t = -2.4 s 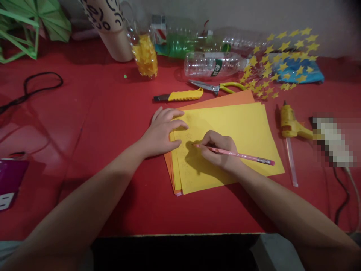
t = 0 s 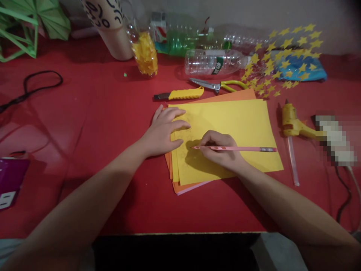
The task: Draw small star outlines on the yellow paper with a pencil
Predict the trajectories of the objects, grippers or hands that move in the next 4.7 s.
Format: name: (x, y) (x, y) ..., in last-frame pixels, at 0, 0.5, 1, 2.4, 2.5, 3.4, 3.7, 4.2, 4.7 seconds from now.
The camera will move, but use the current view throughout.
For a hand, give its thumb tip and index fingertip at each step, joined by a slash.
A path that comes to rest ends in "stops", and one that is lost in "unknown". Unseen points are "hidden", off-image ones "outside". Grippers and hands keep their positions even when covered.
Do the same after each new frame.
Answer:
pink pencil: (236, 148) (233, 150) (233, 150) (238, 151) (238, 151) (239, 150) (238, 151) (233, 152) (229, 153)

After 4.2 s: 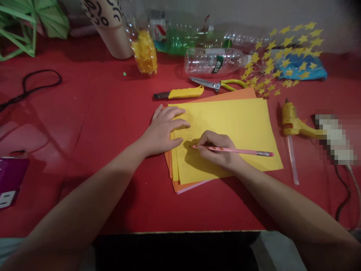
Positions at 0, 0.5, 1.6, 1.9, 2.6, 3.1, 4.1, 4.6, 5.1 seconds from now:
pink pencil: (233, 151) (229, 152) (238, 152) (240, 151) (238, 153) (235, 156) (241, 143) (240, 139) (236, 148)
yellow paper sheets: (223, 138) (223, 138) (223, 138) (223, 138) (223, 138) (223, 138) (223, 138) (222, 131) (221, 130)
right hand: (200, 147)/(204, 151) (196, 147)/(200, 151) (204, 145)/(207, 149) (205, 145)/(209, 149) (204, 148)/(208, 151) (202, 150)/(204, 154) (204, 135)/(206, 142) (203, 133)/(207, 136) (202, 148)/(204, 150)

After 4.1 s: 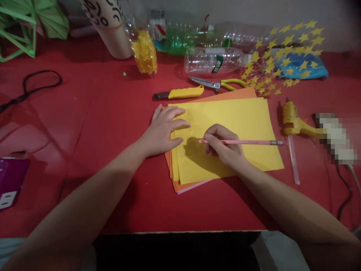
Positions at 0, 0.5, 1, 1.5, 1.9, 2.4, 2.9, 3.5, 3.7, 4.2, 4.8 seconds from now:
pink pencil: (241, 142) (240, 139) (236, 148) (234, 147) (234, 147) (235, 147) (235, 147) (238, 147) stops
yellow paper sheets: (223, 137) (222, 131) stops
right hand: (204, 135)/(206, 142) (203, 133)/(207, 136) (202, 148)/(204, 150) (201, 149)/(204, 152) (201, 148)/(204, 152) (201, 144)/(205, 149) (201, 143)/(205, 147) (203, 145)/(207, 148) (203, 146)/(209, 149) stops

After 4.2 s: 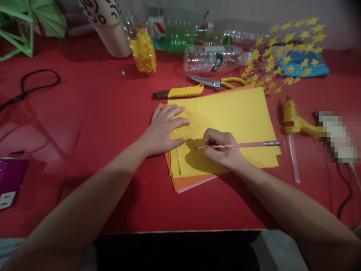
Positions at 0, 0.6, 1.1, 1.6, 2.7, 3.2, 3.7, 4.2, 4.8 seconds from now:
pink pencil: (240, 145) (240, 145) (238, 148) (234, 150) (238, 152) (241, 152) (241, 152) (238, 156) (235, 159)
right hand: (205, 147)/(211, 149) (205, 147)/(210, 150) (204, 148)/(207, 150) (199, 148)/(203, 151) (202, 148)/(206, 150) (204, 146)/(208, 149) (204, 148)/(208, 149) (202, 151)/(206, 153) (201, 153)/(203, 157)

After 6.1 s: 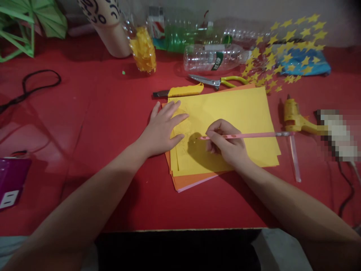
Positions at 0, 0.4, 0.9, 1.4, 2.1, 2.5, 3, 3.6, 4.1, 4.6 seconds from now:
pink pencil: (246, 135) (236, 148) (238, 158) (235, 149) (234, 149) (235, 148) (236, 148) (238, 149) stops
left hand: (182, 135)/(186, 116) (184, 136)/(190, 120) (186, 141)/(190, 126) stops
right hand: (204, 132)/(210, 137) (199, 143)/(199, 140) (202, 153)/(201, 153) (201, 148)/(205, 151) (199, 149)/(204, 152) (200, 146)/(205, 149) (201, 144)/(206, 147) (202, 146)/(209, 149) (205, 148)/(211, 150) (205, 149)/(211, 150)

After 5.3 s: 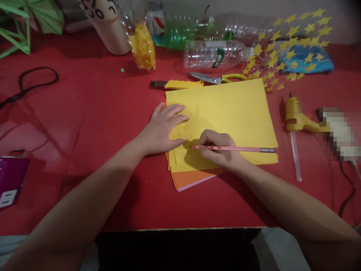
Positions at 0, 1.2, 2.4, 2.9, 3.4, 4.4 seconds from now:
pink pencil: (235, 149) (234, 151) (241, 150) (237, 152) (235, 155) (238, 142)

